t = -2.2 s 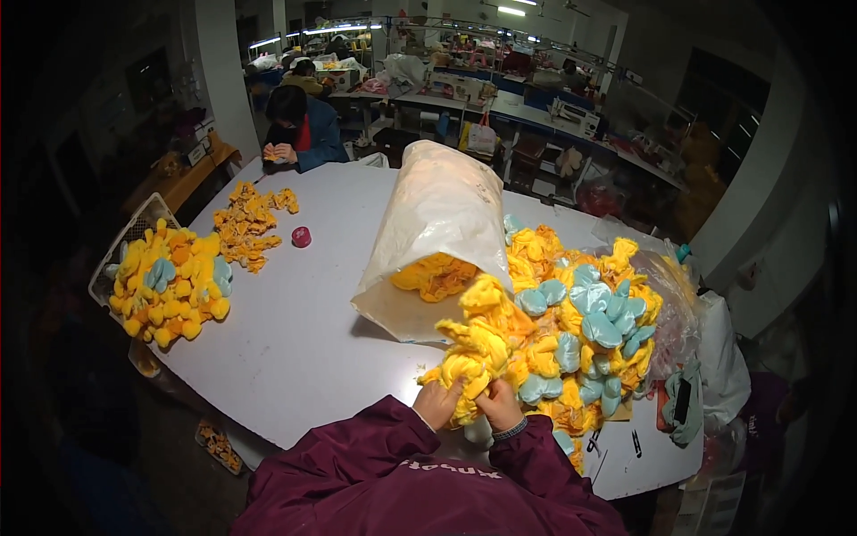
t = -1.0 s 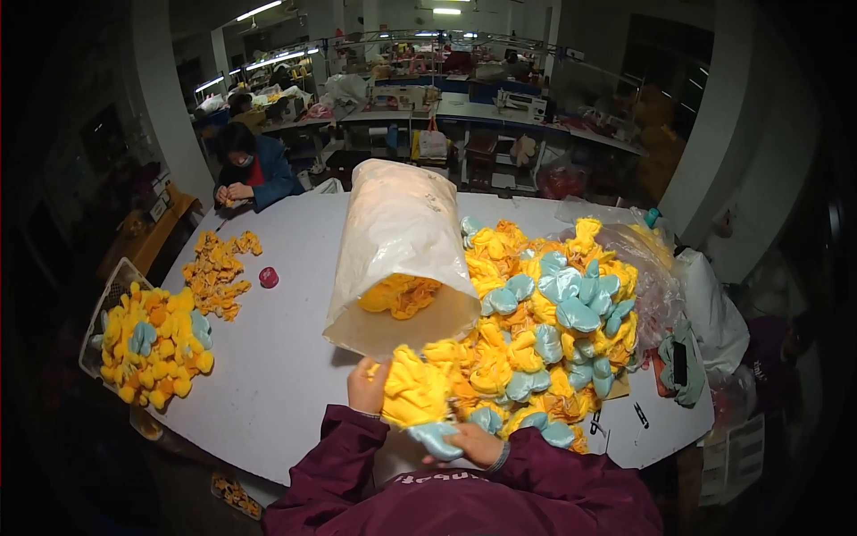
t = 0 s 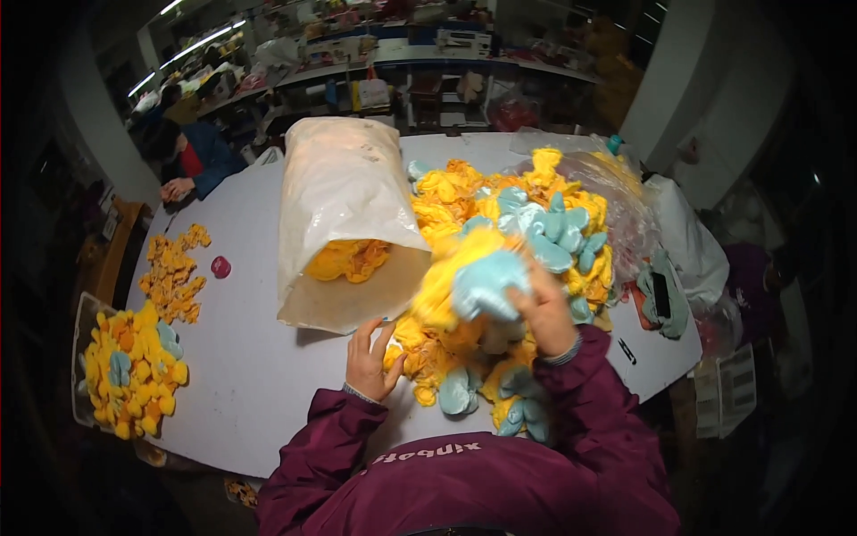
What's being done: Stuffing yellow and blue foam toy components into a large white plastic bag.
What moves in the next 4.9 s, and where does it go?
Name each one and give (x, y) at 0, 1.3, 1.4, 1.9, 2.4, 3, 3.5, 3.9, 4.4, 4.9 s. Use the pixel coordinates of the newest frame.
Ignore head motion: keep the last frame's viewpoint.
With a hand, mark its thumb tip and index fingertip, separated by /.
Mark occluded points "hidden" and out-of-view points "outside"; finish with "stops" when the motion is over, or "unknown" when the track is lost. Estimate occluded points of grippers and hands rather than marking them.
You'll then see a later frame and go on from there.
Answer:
yellow plush toy skin with blue wings: (471, 281) (465, 198) stops
yellow plush toy skin with blue wings: hidden (353, 281) (362, 308) (386, 349) (347, 379) (356, 359) (351, 348) (395, 357) (385, 342) (427, 339)
left hand: (401, 353)/(393, 332) (329, 295)/(328, 284) (333, 320)/(333, 311) (352, 379)/(345, 365) (334, 399)/(367, 364) (352, 373)/(368, 358) (369, 362)/(358, 343) (428, 386)/(418, 360) (393, 364)/(382, 339) (410, 383)/(403, 355)
right hand: (510, 291)/(505, 273) (457, 287)/(460, 279) (430, 322)/(431, 311) (422, 353)/(426, 335) (414, 388)/(409, 370) (392, 415)/(378, 392) (421, 377)/(416, 363) (440, 373)/(441, 370) (432, 398)/(430, 382) (426, 414)/(411, 397)

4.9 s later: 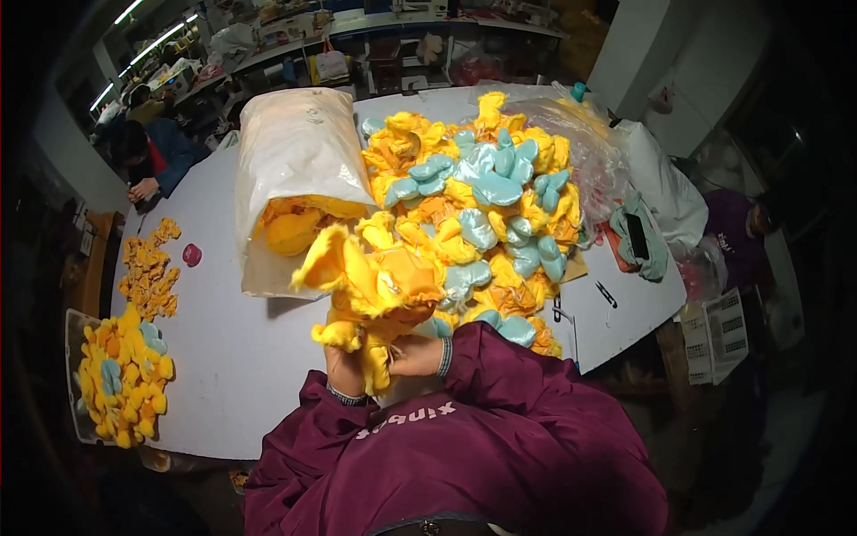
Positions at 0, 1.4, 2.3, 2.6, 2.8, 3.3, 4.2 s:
yellow plush toy skin with blue wings: (372, 288) (362, 302) (376, 326) (464, 292) (452, 248) (468, 258) (468, 258)
left hand: (352, 332)/(344, 304) (310, 307)/(315, 318) (361, 321)/(358, 317) (437, 288)/(435, 264) (432, 275)/(424, 254) (301, 245)/(292, 223) (331, 329)/(345, 314)
right hand: (379, 367)/(363, 350) (376, 358)/(371, 351) (390, 384)/(384, 386) (424, 347)/(437, 337) (474, 252)/(486, 247) (494, 252)/(499, 251) (355, 335)/(347, 309)

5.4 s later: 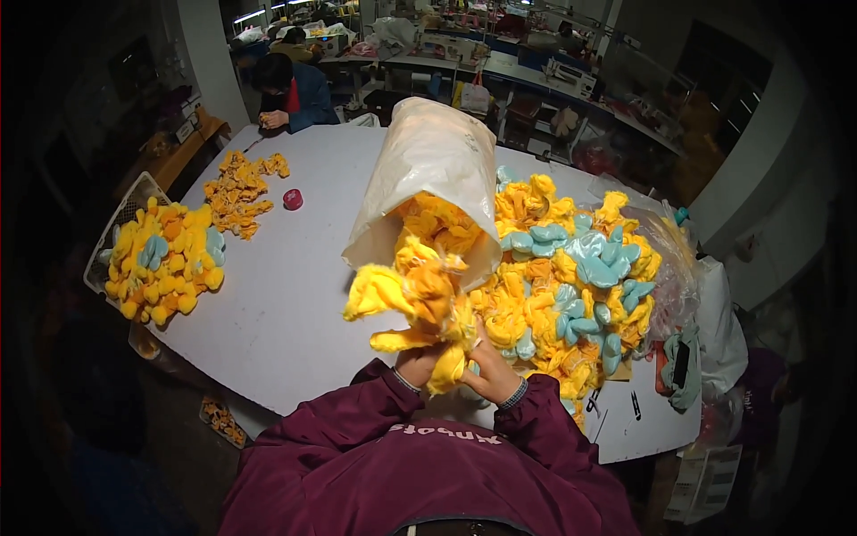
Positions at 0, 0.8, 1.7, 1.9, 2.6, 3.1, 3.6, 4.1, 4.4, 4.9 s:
yellow plush toy skin with blue wings: (419, 306) (483, 286) (453, 323) (488, 327) (448, 347) (459, 338) (458, 311) (460, 350) (466, 347) (450, 392)
left hand: (455, 344)/(447, 318) (442, 310)/(435, 308) (454, 324)/(455, 306) (464, 326)/(459, 313) (451, 336)/(454, 321) (463, 335)/(466, 322) (461, 343)/(462, 334) (440, 320)/(445, 322) (450, 313)/(459, 310) (446, 361)/(445, 362)
right hand: (456, 372)/(450, 351) (456, 335)/(449, 331) (468, 371)/(465, 375) (537, 337)/(531, 341) (480, 353)/(482, 338) (478, 349)/(480, 341) (469, 333)/(474, 319) (466, 360)/(471, 361) (467, 364)/(478, 359) (455, 395)/(462, 391)

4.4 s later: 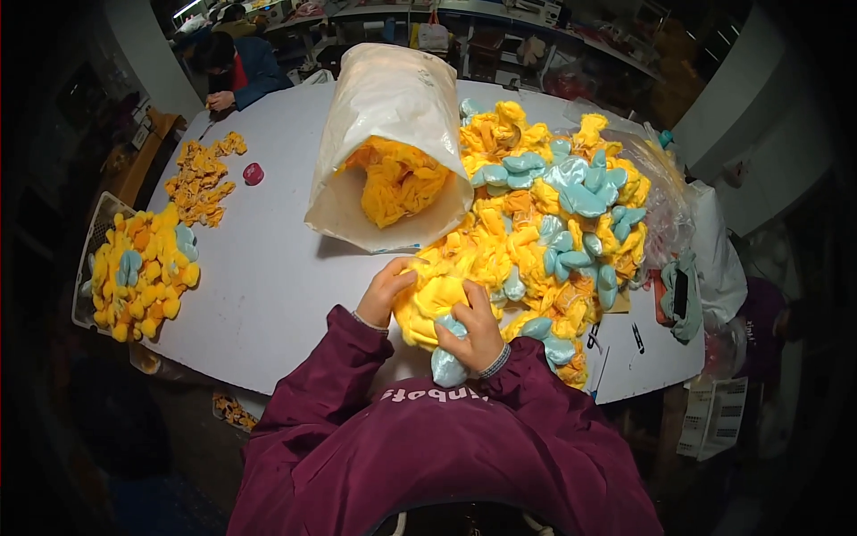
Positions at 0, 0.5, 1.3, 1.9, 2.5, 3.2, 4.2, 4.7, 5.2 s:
yellow plush toy skin with blue wings: (434, 311) (429, 359) (435, 345) (445, 359) (457, 329) (560, 263) (559, 276) stops
yellow plush toy skin with blue wings: hidden hidden hidden hidden hidden (397, 173) (377, 265) (371, 265) (402, 277)
left hand: (412, 272)/(422, 267) (424, 322)/(424, 321) (410, 301)/(413, 311) (419, 346)/(413, 356) (405, 297)/(403, 304) (396, 189)/(389, 180) (379, 263)/(406, 245) (402, 299)/(400, 269) (381, 295)/(402, 273)
right hand: (441, 327)/(452, 320) (432, 364)/(438, 359) (444, 335)/(439, 320) (477, 325)/(476, 313) (545, 296)/(541, 294) (564, 233)/(569, 239) (419, 296)/(414, 275) (446, 302)/(447, 289) (459, 316)/(467, 310)

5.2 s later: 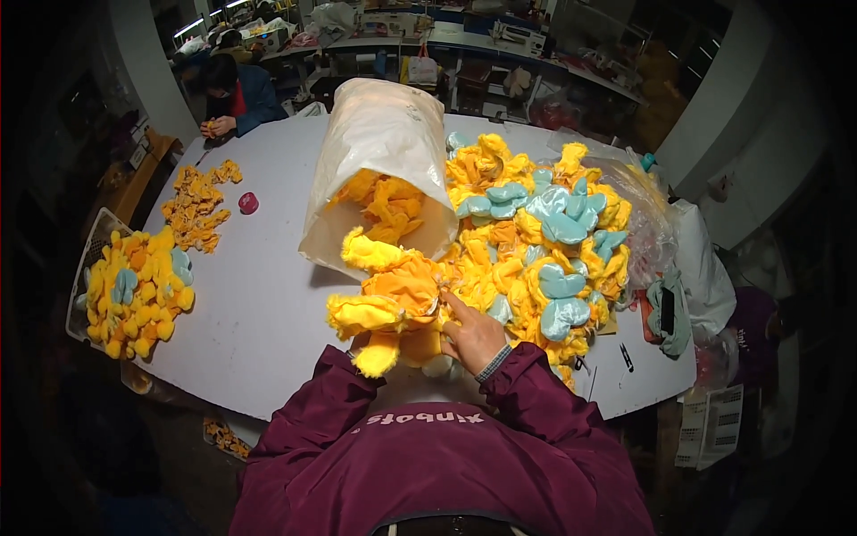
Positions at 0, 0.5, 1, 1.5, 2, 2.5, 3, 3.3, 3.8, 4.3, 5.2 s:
yellow plush toy skin with blue wings: (391, 301) (412, 277) (399, 280) (423, 283) (446, 249) (425, 300) (418, 310) (417, 318) (532, 273) (621, 233) (575, 176)
left hand: (371, 318)/(392, 298) (404, 307)/(407, 291) (401, 306)/(403, 294) (408, 298)/(413, 286) (429, 281)/(423, 257) (387, 285)/(384, 294) (391, 281)/(384, 273) (416, 317)/(416, 309) (524, 277)/(519, 245) (478, 274)/(479, 257) (387, 236)/(378, 227)
right hand: (444, 337)/(452, 331) (416, 358)/(421, 351) (430, 321)/(434, 305) (428, 353)/(423, 337) (444, 294)/(435, 290) (431, 333)/(417, 332) (452, 325)/(437, 323) (425, 356)/(417, 353) (504, 316)/(513, 298) (650, 226)/(656, 219) (572, 175)/(586, 186)

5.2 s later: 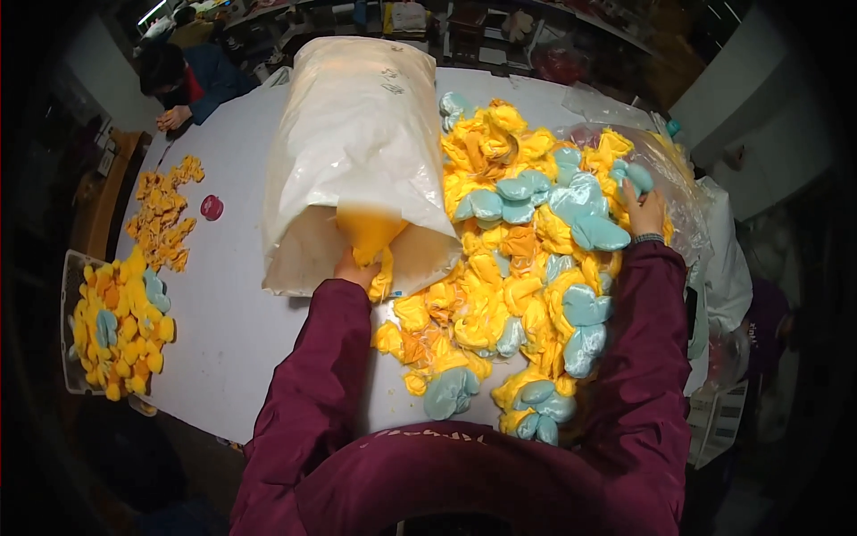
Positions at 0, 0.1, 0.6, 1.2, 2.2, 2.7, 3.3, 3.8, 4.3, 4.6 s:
yellow plush toy skin with blue wings: (619, 172) (632, 173) (640, 188) stops
yellow plush toy skin with blue wings: (371, 241) (376, 255) (372, 377) (350, 453) (387, 433) (406, 444) (437, 440) (469, 401) (402, 441) (417, 431)
left hand: (373, 266)/(361, 250) (368, 273)/(364, 258) (371, 416)/(382, 381) (335, 436)/(364, 411) (383, 469)/(383, 441) (368, 465)/(366, 445) (383, 458)/(394, 454) (369, 447)/(382, 437) (341, 398)/(333, 408) (407, 451)/(391, 446)
right hand: (624, 186)/(638, 198) (641, 195)/(669, 196) (408, 424)/(419, 397) (423, 508)/(416, 505) (425, 472)/(431, 464) (411, 486)/(404, 467) (421, 489)/(423, 469) (421, 454)/(409, 421) (417, 484)/(405, 478) (445, 447)/(435, 463)

